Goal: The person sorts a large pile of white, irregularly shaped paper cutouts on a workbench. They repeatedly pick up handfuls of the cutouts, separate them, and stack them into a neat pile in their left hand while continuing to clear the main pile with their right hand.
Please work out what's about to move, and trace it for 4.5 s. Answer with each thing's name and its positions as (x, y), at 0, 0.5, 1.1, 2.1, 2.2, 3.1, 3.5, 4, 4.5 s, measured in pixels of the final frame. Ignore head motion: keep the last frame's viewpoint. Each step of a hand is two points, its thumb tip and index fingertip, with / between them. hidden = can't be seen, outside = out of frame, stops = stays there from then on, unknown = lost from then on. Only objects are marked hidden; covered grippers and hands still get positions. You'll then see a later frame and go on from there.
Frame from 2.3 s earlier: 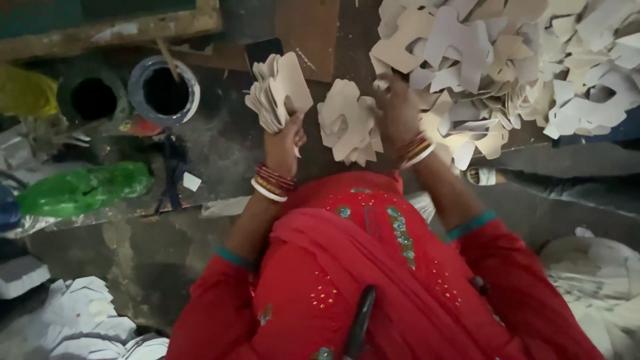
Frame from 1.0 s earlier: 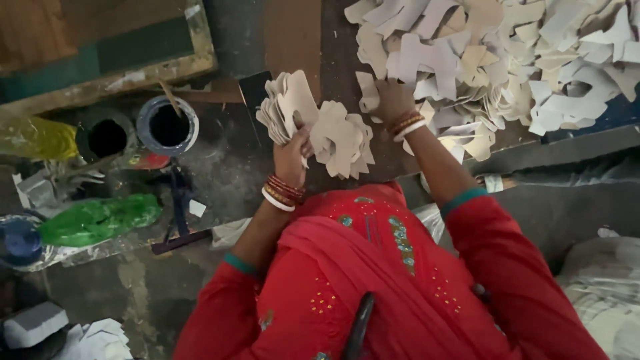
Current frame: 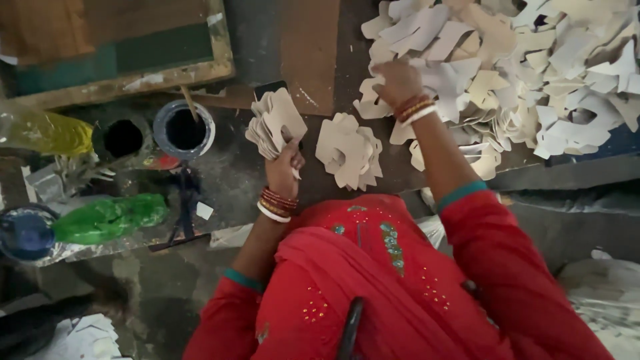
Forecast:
fanned stack of paper cutouts: (276, 123) (279, 117) (279, 123) (328, 113) (336, 113) (301, 131) (311, 114) (361, 115) (330, 140)
cream paper cutout: (384, 62) (378, 67) (347, 143) (374, 129) (374, 129) (374, 129) (374, 129) hidden hidden
white notched paper cutout: (447, 80) (447, 80) (447, 80) (389, 76) (362, 82) hidden hidden hidden hidden
white notched paper cutout: hidden hidden hidden (432, 93) (432, 93) (403, 91) (393, 61) (379, 108) hidden
left hand: (295, 144)/(291, 141) (299, 139)/(296, 136) (299, 144)/(294, 142) (345, 148)/(338, 135) (359, 147)/(350, 137) (307, 149)/(311, 155) (323, 138)/(324, 136) (375, 160)/(371, 133) (336, 165)/(339, 163)
right hand: (374, 88)/(374, 72) (380, 80)/(387, 47) (332, 164)/(334, 133) (397, 111)/(405, 99) (369, 135)/(372, 123) (408, 99)/(397, 85) (390, 80)/(396, 81) (369, 123)/(371, 120) (379, 121)/(384, 121)

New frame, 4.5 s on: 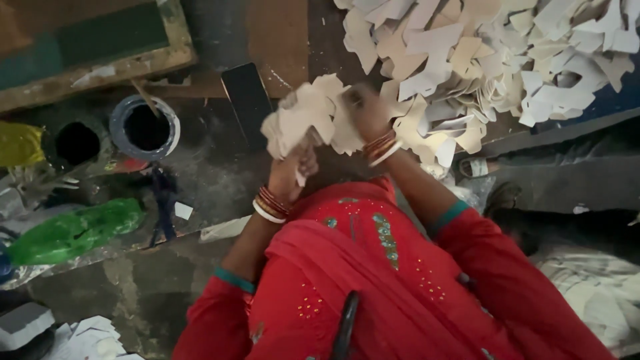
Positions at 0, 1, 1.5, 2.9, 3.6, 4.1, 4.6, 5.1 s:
fanned stack of paper cutouts: (296, 122) (308, 98) (286, 101) (258, 115) (278, 107) (354, 93) (346, 103) (253, 88)
white notched paper cutout: (428, 60) (332, 82) hidden hidden hidden hidden hidden hidden
cream paper cutout: hidden (398, 101) (398, 101) (390, 107) (412, 94) (357, 159) (364, 144) hidden
left hand: (305, 148)/(309, 146) (332, 136)/(324, 126) (302, 136)/(301, 121) (280, 136)/(276, 132) (300, 133)/(297, 130) (342, 118)/(354, 121) (339, 139)/(353, 126) (273, 112)/(275, 97)
right hand: (347, 98)/(353, 97) (324, 118)/(331, 105) (354, 124)/(351, 112) (408, 108)/(397, 102) (417, 93)/(420, 88) (387, 140)/(377, 133) (373, 126)/(367, 112) (368, 82)/(367, 61)

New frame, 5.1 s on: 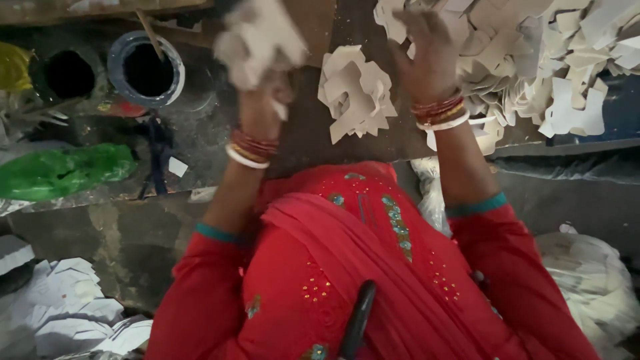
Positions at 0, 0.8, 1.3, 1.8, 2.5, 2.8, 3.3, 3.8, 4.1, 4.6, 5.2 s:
fanned stack of paper cutouts: (259, 42) (250, 53) (254, 57) (257, 49) (269, 47) (312, 39) (338, 73) (272, 40) (266, 31) (320, 54) (279, 52)
cream paper cutout: (394, 18) (334, 54) (338, 70) (354, 76) (354, 76) (354, 76) (354, 76) (354, 76) (354, 76) hidden hidden
cream paper cutout: hidden hidden hidden hidden (398, 35) (393, 38) (357, 62) hidden hidden hidden hidden
white notched paper cutout: hidden hidden hidden hidden hidden hidden (398, 20) (398, 44) (406, 31) (356, 95) (354, 77)
left hand: (277, 73)/(281, 57) (274, 82)/(274, 78) (279, 83)/(275, 80) (283, 82)/(277, 78) (293, 78)/(289, 75) (321, 76)/(323, 69) (330, 94)/(344, 74) (291, 73)/(289, 68) (288, 69)/(285, 63) (337, 110)/(328, 84) (295, 95)/(291, 80)
right hand: (383, 55)/(385, 31) (333, 87)/(341, 72) (334, 76)/(338, 49) outside (417, 42)/(428, 29) (413, 40)/(426, 29) (357, 78)/(341, 68) (399, 68)/(427, 45) (417, 55)/(426, 47) (371, 71)/(364, 65) (367, 96)/(376, 91)

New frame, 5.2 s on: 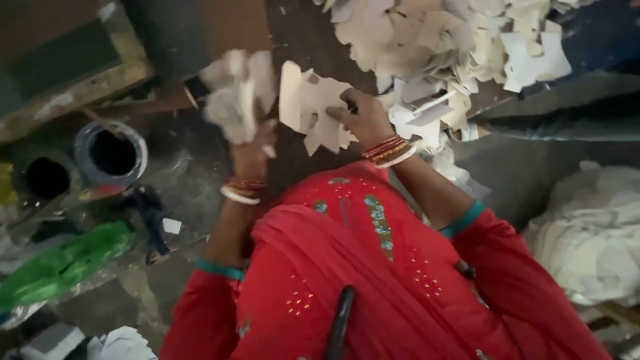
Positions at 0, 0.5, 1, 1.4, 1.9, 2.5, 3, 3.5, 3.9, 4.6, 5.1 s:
fanned stack of paper cutouts: (240, 94) (243, 89) (230, 102) (212, 95) (211, 98) (236, 84) (266, 76) (263, 74) (271, 76) (229, 94) (229, 93)
handful of paper cutouts: (420, 112) (409, 105) (404, 93) (410, 60) hidden hidden hidden hidden hidden hidden hidden
white notched paper cutout: hidden hidden hidden hidden hidden (419, 9) (328, 88) (309, 86) (280, 78) hidden hidden
cream paper cutout: hidden hidden hidden hidden hidden hidden hidden hidden hidden outside (342, 7)
left hand: (267, 128)/(259, 116) (272, 116)/(264, 115) (260, 120)/(253, 120) (244, 114)/(237, 114) (245, 119)/(237, 115) (267, 111)/(261, 109) (305, 124)/(289, 97) (272, 100)/(283, 92) (285, 110)/(293, 93) (252, 114)/(250, 112) (254, 112)/(254, 108)
right hand: (332, 111)/(340, 103) (408, 137)/(418, 93) (397, 99)/(389, 83) (422, 39)/(430, 23) outside (394, 42)/(395, 18) (332, 77)/(320, 47) (335, 77)/(335, 74) (292, 115)/(270, 92) outside outside

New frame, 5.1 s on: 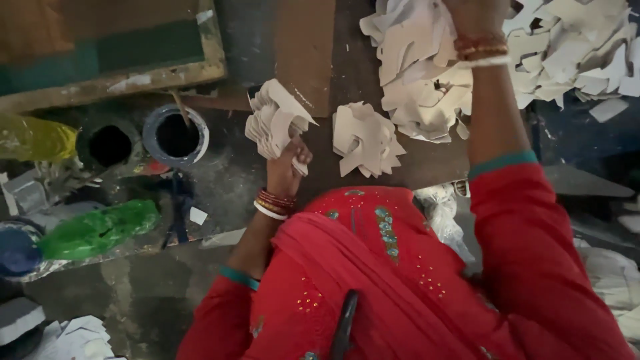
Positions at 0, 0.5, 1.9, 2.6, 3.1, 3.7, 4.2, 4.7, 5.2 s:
fanned stack of paper cutouts: (277, 119) (314, 109) (292, 124) (297, 128) (292, 126) (306, 112) (311, 112) (309, 124) (298, 102)
cream paper cutout: (395, 69) (324, 96) hidden hidden hidden hidden hidden hidden hidden
white notched paper cutout: hidden hidden hidden (410, 70) (420, 51) (341, 140) hidden hidden hidden
cream paper cutout: hidden hidden hidden hidden hidden hidden hidden (407, 22) (363, 129)
left hand: (295, 140)/(295, 136) (328, 145)/(329, 131) (315, 149)/(309, 142) (306, 152)/(309, 152) (307, 150)/(306, 142) (308, 138)/(315, 122) (318, 139)/(318, 120) (316, 152)/(317, 145) (301, 133)/(307, 120)
right hand: (432, 0)/outside (328, 131)/(327, 121) (443, 54)/(446, 28) (437, 69)/(426, 58) (411, 112)/(395, 95) (366, 128)/(350, 120) (354, 106)/(352, 84) (407, 30)/(418, 19) (387, 114)/(388, 101)

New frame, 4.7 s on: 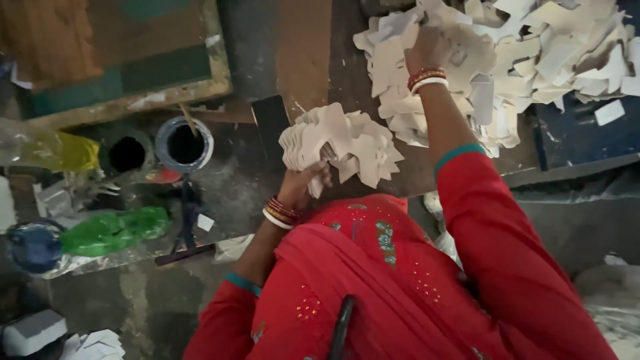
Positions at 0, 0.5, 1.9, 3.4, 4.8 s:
fanned stack of paper cutouts: (315, 138) (305, 117) (300, 123) (327, 149) (282, 129)
cream paper cutout: (412, 38) (367, 143) (376, 148) hidden hidden
white notched paper cutout: hidden (412, 60) (395, 64) (337, 134) hidden
left hand: (322, 165)/(323, 158) (307, 146)/(314, 133) (315, 152)/(313, 145) (339, 181)/(342, 157) (299, 151)/(297, 150)
right hand: (412, 45)/(422, 34) (389, 128)/(390, 116) (399, 59)/(404, 43) (343, 152)/(333, 142) (407, 154)/(373, 152)

